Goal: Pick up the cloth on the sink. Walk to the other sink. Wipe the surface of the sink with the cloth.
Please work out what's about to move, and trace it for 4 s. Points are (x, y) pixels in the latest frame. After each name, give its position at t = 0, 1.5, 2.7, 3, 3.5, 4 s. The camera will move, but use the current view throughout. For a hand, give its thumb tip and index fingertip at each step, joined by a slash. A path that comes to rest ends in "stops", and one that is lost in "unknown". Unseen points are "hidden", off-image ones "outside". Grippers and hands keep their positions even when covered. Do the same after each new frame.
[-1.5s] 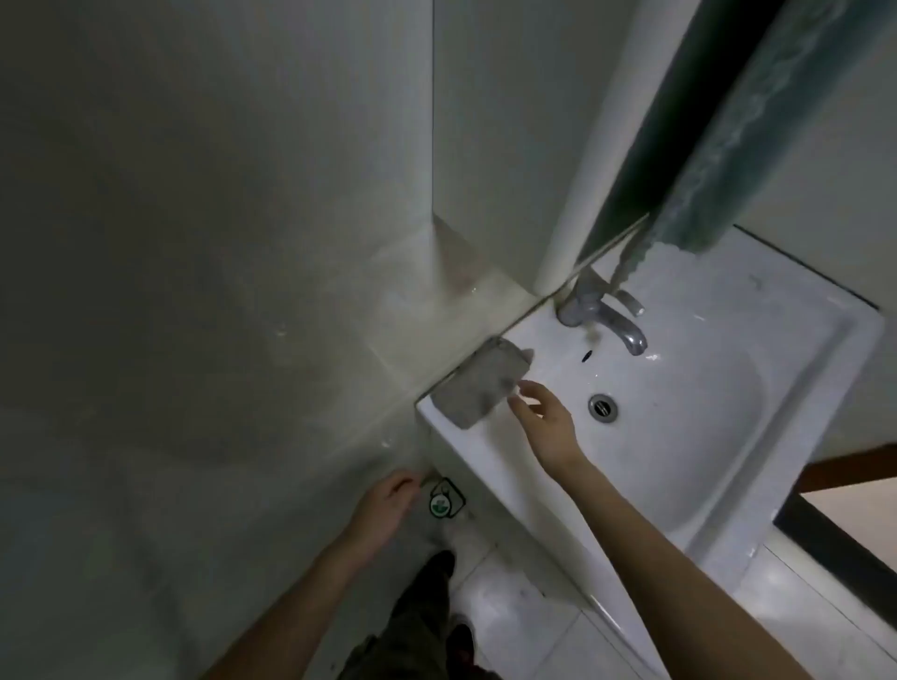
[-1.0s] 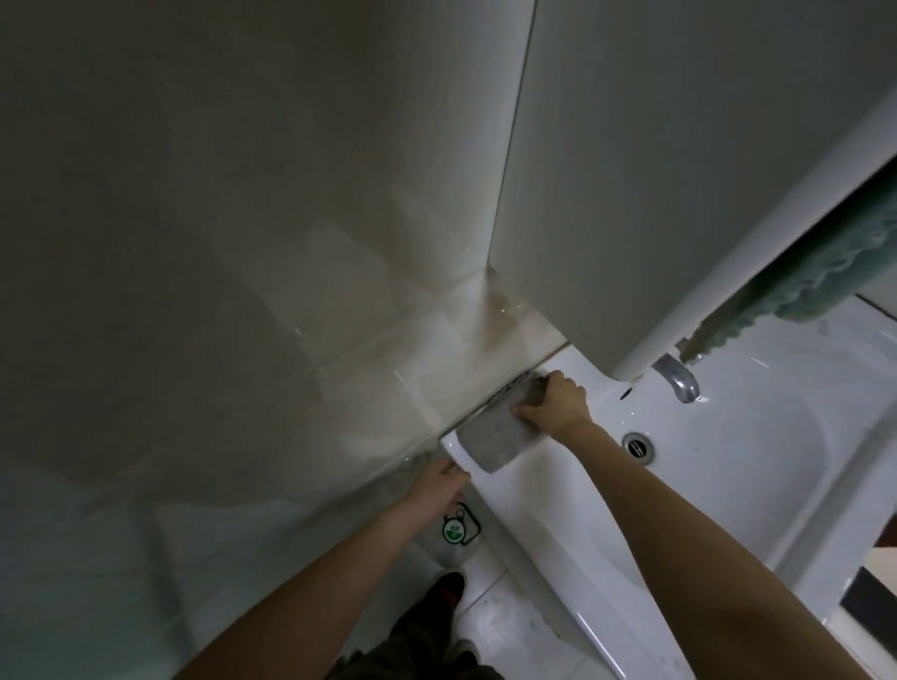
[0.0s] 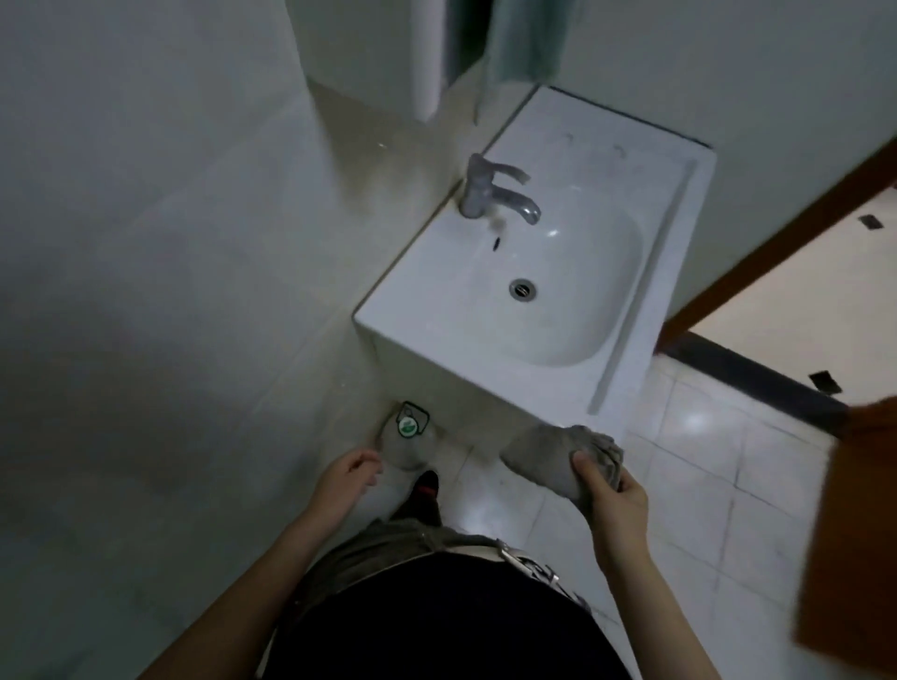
gray cloth: (561, 458) outside (794, 153) (703, 109) (582, 54) (535, 101)
left hand: (373, 468)/(382, 466) (751, 400)/(766, 404) (721, 221)/(724, 219) (675, 178)/(667, 183) (569, 168)/(538, 187) (565, 177)/(537, 190)
right hand: (578, 457)/(580, 453) outside (799, 146)/(793, 141) (712, 96)/(700, 92) (579, 45)/(595, 50) (537, 90)/(533, 82)

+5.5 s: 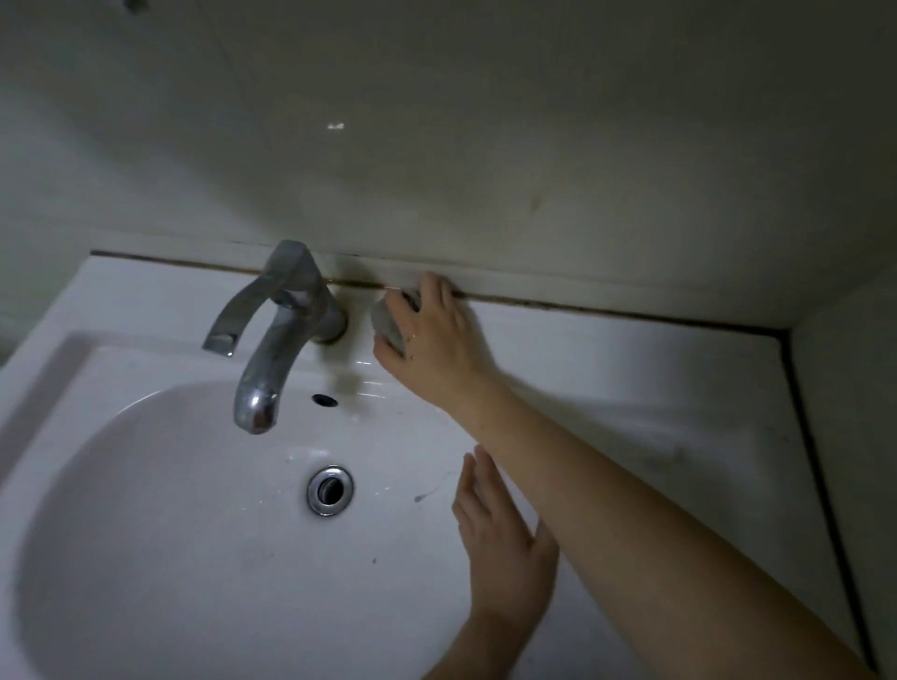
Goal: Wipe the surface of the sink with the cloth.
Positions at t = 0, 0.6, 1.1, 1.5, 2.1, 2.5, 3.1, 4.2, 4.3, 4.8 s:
gray cloth: (394, 318) (770, 496) (777, 533) (773, 520) outside outside outside (705, 610) (697, 554) (644, 440)
right hand: (387, 342)/(403, 313) (775, 511)/(810, 497) (797, 567)/(781, 524) (776, 539)/(791, 533) outside outside outside (688, 634)/(732, 618) (681, 577)/(718, 566) (633, 450)/(658, 438)

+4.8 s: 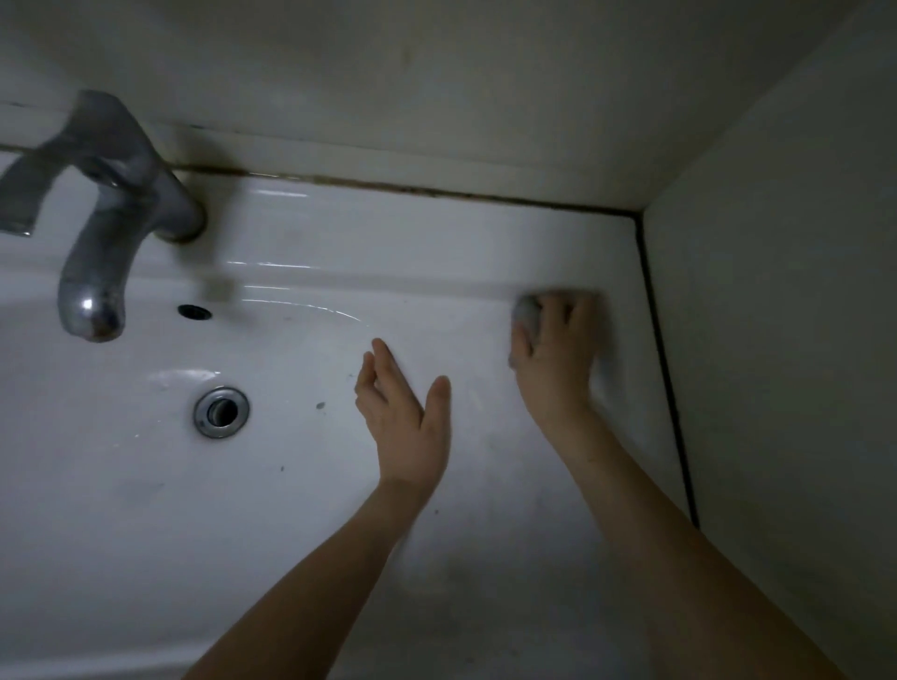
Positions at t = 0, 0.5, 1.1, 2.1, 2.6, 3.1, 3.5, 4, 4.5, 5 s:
gray cloth: (528, 317) (575, 300) (582, 483) (583, 419) (620, 470) (484, 325) (542, 369) (535, 399) (521, 477) (481, 534)
left hand: (437, 378)/(375, 341) (428, 377)/(373, 343) (428, 380)/(374, 345) (428, 380)/(372, 346) (429, 375)/(373, 342) (421, 378)/(371, 344) (416, 377)/(372, 345) stops
right hand: (519, 327)/(540, 314) (571, 309)/(595, 287) (586, 493)/(594, 475) (589, 431)/(596, 433) (606, 457)/(620, 443) (474, 335)/(484, 320) (536, 371)/(548, 361) (534, 400)/(539, 387) (509, 484)/(515, 458) (471, 534)/(478, 506)

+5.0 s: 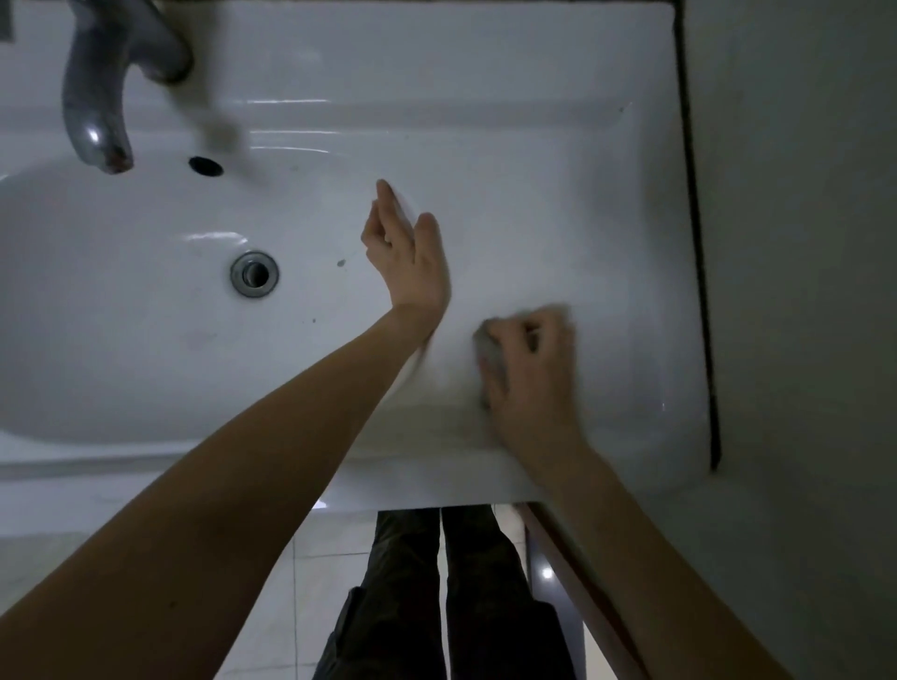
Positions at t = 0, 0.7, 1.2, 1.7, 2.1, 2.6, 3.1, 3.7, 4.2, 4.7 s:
gray cloth: (492, 353) (489, 379) (350, 349) (427, 200) (517, 131) (357, 141) (448, 276) (363, 458) (540, 464) (425, 460)
left hand: (420, 218)/(380, 190) (178, 457)/(195, 444) (179, 454)/(193, 435) (181, 453)/(195, 432) (179, 453)/(194, 438) (181, 456)/(194, 438) (183, 457)/(191, 445) (177, 459)/(181, 475) (174, 457)/(164, 490) (170, 460)/(168, 486)
right hand: (482, 352)/(489, 331) (495, 395)/(490, 370) (345, 334)/(336, 308) (421, 218)/(429, 210) (505, 151)/(534, 151) (347, 178)/(369, 160) (440, 244)/(434, 232) (328, 456)/(347, 456) (530, 454)/(538, 460) (414, 457)/(423, 450)

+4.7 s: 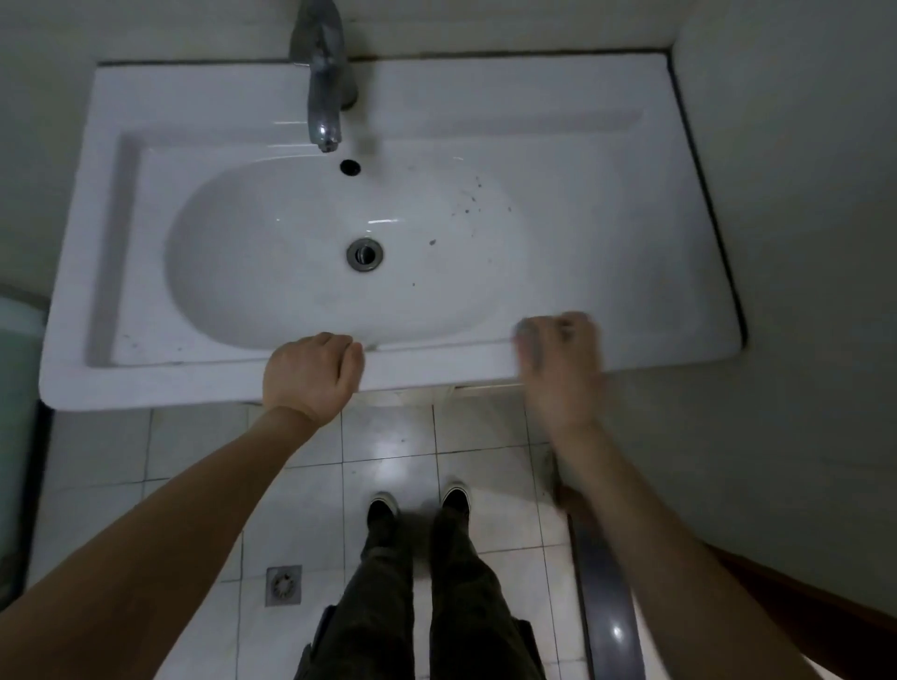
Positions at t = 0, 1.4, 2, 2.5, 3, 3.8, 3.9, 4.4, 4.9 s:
gray cloth: (533, 341) (257, 362) (180, 350) (305, 355) (276, 364) (142, 263) (162, 210) (137, 281) (256, 338)
left hand: (349, 344)/(338, 373) (91, 355)/(79, 309) (88, 352)/(75, 307) (87, 353)/(79, 308) (89, 357)/(74, 308) (76, 180)/(57, 151) (88, 172)/(77, 145) (86, 175)/(81, 150) (87, 178)/(82, 153)
right hand: (526, 335)/(529, 337) (259, 370)/(258, 367) (152, 351)/(173, 358) (288, 351)/(311, 355) (262, 355)/(282, 351) (116, 244)/(140, 248) (138, 191)/(163, 193) (118, 270)/(134, 268) (232, 340)/(241, 350)

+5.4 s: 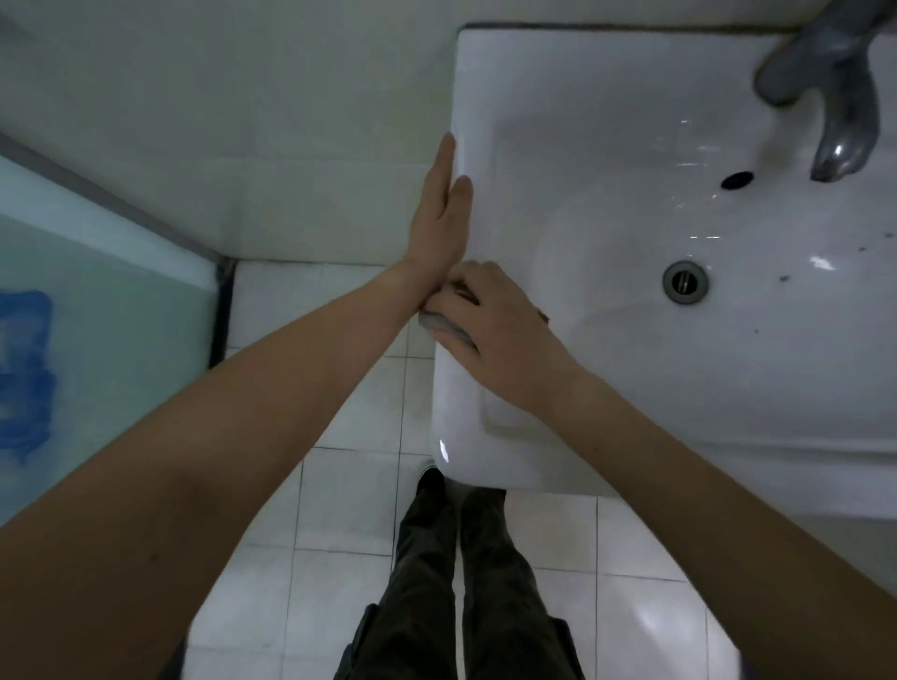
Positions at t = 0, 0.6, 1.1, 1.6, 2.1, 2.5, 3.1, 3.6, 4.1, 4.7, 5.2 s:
gray cloth: (448, 321) (718, 475) (534, 410) (600, 389) (527, 304) (507, 383) (514, 137) (659, 154) (658, 37) (527, 134) (699, 47)
left hand: (461, 184)/(447, 148) (466, 184)/(450, 145) (463, 182)/(445, 146) (462, 184)/(445, 149) (464, 181)/(447, 145) (466, 180)/(449, 144) (462, 176)/(448, 135) (464, 179)/(448, 137) (463, 178)/(449, 127) (468, 171)/(452, 131) (467, 177)/(451, 138)
right hand: (437, 320)/(440, 310) (695, 459)/(679, 440) (515, 423)/(512, 419) (580, 400)/(569, 379) (523, 287)/(523, 272) (499, 368)/(503, 360) (514, 126)/(517, 135) (662, 143)/(667, 143) (650, 39)/(661, 53) (519, 131)/(521, 132) (696, 39)/(699, 49)

